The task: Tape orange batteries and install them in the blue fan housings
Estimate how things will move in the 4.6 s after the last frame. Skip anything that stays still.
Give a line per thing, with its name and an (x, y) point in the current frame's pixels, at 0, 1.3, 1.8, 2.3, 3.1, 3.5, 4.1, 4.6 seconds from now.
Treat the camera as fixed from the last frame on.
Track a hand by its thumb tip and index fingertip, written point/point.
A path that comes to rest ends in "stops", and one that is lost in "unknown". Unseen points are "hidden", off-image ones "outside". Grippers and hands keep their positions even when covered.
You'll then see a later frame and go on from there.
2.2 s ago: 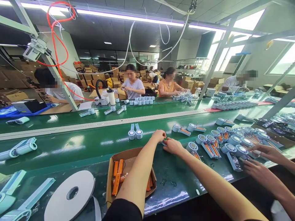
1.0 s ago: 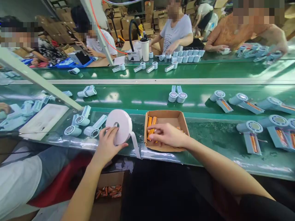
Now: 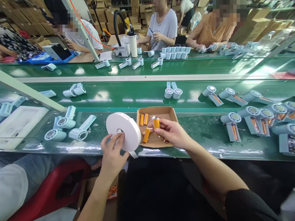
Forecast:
white tape roll: (123, 131) (111, 137) (110, 141) stops
light blue fan housing: (169, 91) (169, 91) (180, 85) (167, 107) (168, 104) (169, 104) (168, 97) (170, 93)
orange battery: (156, 123) (218, 120) (209, 113) (201, 106) (171, 107) (171, 107) hidden hidden
left hand: (123, 146)/(126, 134) (136, 126)/(136, 117) (185, 96)/(184, 91) (160, 108)/(161, 110) (171, 102)/(169, 101) (173, 102)/(171, 101) (173, 95)/(170, 93) (133, 117)/(134, 114)
right hand: (153, 130)/(148, 126) (222, 120)/(229, 112) unknown

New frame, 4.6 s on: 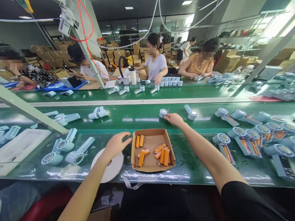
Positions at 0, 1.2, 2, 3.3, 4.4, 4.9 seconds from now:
white tape roll: (107, 165) (120, 153) (131, 156) (103, 154) stops
light blue fan housing: (165, 114) (191, 114) stops
light blue fan housing: (191, 113) (191, 113) (191, 113) (210, 114) (163, 120) (163, 119)
orange battery: hidden (155, 142) (174, 131) (201, 159) (170, 119) (165, 124)
left hand: (129, 139)/(131, 136) (127, 167)/(120, 153) (130, 169)/(134, 156) (215, 118)/(210, 114) (161, 123)/(161, 124) (167, 118)/(164, 120)
right hand: (165, 117)/(165, 117) (156, 148)/(152, 150) (176, 131)/(175, 129) (202, 160)/(208, 160) (168, 120)/(168, 117) (165, 127)/(163, 123)

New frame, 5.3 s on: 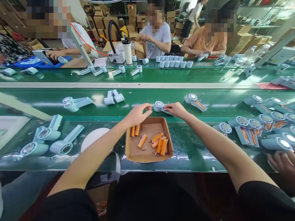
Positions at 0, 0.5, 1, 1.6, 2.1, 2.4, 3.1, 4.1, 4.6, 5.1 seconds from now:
white tape roll: (94, 141) (101, 142) (111, 138) (111, 145) (116, 148) (102, 148) (93, 153) stops
light blue fan housing: (161, 107) (190, 103) stops
light blue fan housing: (118, 96) (118, 96) (118, 96) (118, 96) (118, 96) (118, 96) (138, 95) (169, 115) (175, 115) (172, 114)
orange battery: (142, 141) (143, 144) (142, 168) (159, 151) (157, 142) (234, 112) (211, 138) (181, 110) (179, 113) hidden
left hand: (152, 110)/(153, 107) (100, 158)/(102, 144) (111, 150)/(111, 140) (117, 155)/(118, 146) (129, 155)/(128, 145) (109, 166)/(107, 149) (143, 100)/(142, 94) (162, 115)/(163, 118) (167, 116)/(167, 117) unknown
right hand: (165, 109)/(163, 110) (144, 143)/(142, 145) (129, 185)/(135, 176) (153, 154)/(152, 142) (151, 143)/(151, 135) (232, 113)/(232, 108) (212, 137)/(208, 129) (178, 113)/(179, 107) (176, 114)/(174, 109) (171, 118)/(170, 116)

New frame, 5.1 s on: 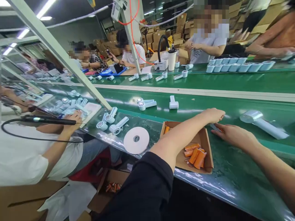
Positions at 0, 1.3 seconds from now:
white tape roll: (136, 140) (126, 129)
light blue fan housing: (217, 125) (228, 123)
right hand: (213, 131)/(213, 128) (153, 180)/(157, 187)

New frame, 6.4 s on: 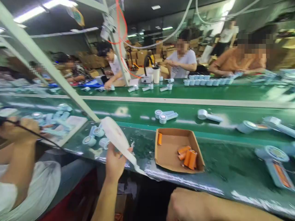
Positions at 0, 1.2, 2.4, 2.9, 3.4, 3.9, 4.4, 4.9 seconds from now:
white tape roll: (115, 136) (114, 147) (141, 147) (142, 149) (150, 146) (133, 146) stops
light blue fan housing: (167, 117) (167, 117) (167, 117) (167, 117) (167, 117) (167, 117) (202, 119) (212, 130)
orange battery: (160, 139) (160, 139) (171, 139) (172, 138) (177, 144) (265, 147) outside (223, 127)
left hand: (133, 148)/(124, 139) (130, 159)/(121, 151) (139, 161)/(143, 149) (138, 164)/(145, 151) (149, 161)/(157, 149) (135, 148)/(132, 140) (198, 127)/(195, 127) (200, 131)/(200, 132)
right hand: outside (148, 209)/(157, 213) (167, 143)/(170, 139) (166, 143)/(167, 138) (170, 151)/(167, 144) (267, 143)/(272, 139) outside (216, 131)/(213, 124)

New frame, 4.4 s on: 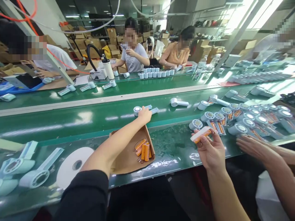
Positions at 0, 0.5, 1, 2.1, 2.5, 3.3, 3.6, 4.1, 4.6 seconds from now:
white tape roll: (75, 167) (75, 167) (75, 167) (75, 167) (75, 167) (81, 166) (83, 165) (101, 164) (105, 164)
light blue fan housing: (150, 112) (158, 121) (158, 121) (162, 127) (159, 127) (161, 119) stops
orange battery: (201, 135) (165, 116) (162, 119) (169, 130) (162, 129) (168, 119) stops
orange battery: hidden hidden hidden hidden hidden (141, 148) (142, 148) (133, 156) (132, 155)
left hand: (152, 119)/(151, 119) (154, 122)/(155, 123) (157, 119)/(158, 119) (160, 123)/(164, 124) (161, 123)/(165, 124) (76, 183)/(78, 169) (80, 188)/(84, 166) (106, 183)/(103, 166) (117, 177)/(112, 165)
right hand: (201, 136)/(206, 129) (163, 120)/(160, 114) (163, 122)/(159, 118) (170, 128)/(169, 128) (163, 131)/(163, 127) (146, 155)/(145, 154) (149, 154)/(148, 156) (131, 168)/(132, 156) (128, 166)/(129, 157)

